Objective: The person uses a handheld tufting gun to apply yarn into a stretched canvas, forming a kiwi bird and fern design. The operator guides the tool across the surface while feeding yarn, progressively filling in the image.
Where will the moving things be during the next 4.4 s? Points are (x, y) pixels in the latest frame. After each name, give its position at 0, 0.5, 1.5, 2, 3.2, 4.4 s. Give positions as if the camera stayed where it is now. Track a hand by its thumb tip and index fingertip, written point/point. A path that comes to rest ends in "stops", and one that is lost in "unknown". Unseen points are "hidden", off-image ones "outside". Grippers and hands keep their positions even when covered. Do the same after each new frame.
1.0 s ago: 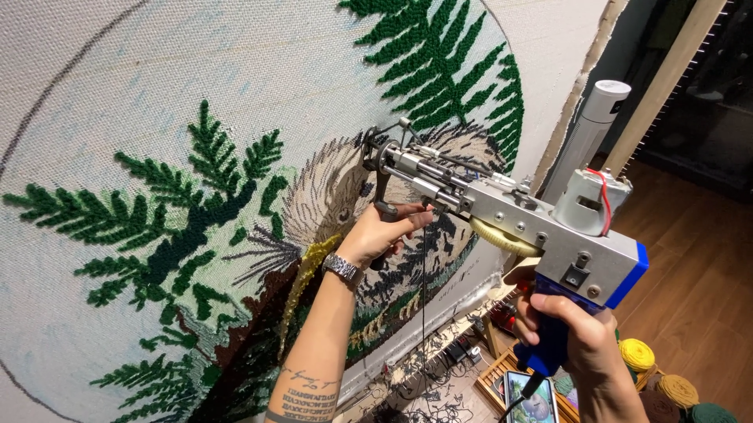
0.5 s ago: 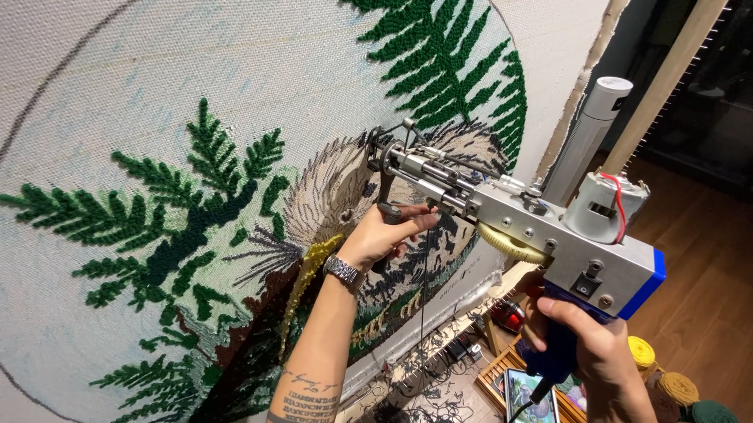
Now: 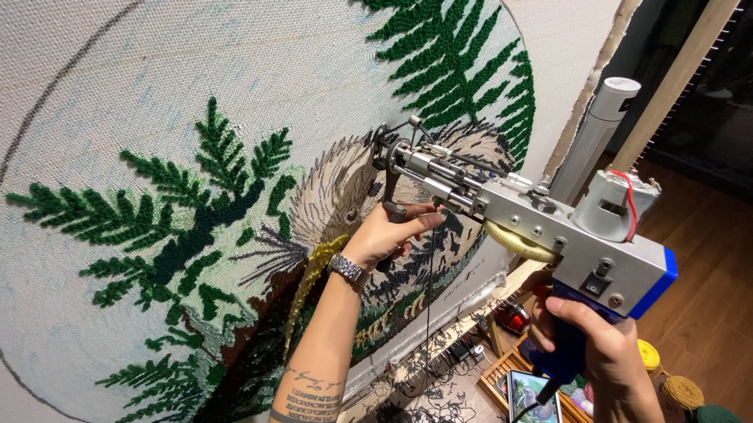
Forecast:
silver and blue tufting gun: (545, 231) (545, 236) (581, 250) (604, 232) (506, 228) (520, 246)
black yarn strand: (431, 277) (434, 278) (440, 297) (471, 286) (420, 297) (418, 323)
left hand: (440, 217)/(437, 209) (440, 219)/(439, 208) (459, 224)/(466, 220) (351, 170)/(379, 173) (407, 265)/(413, 245) (406, 289)/(413, 256)
right hand: (550, 300)/(556, 300) (551, 308)/(556, 311) (596, 326)/(568, 306) (629, 313)/(593, 290) (547, 282)/(512, 274) (590, 313)/(572, 300)

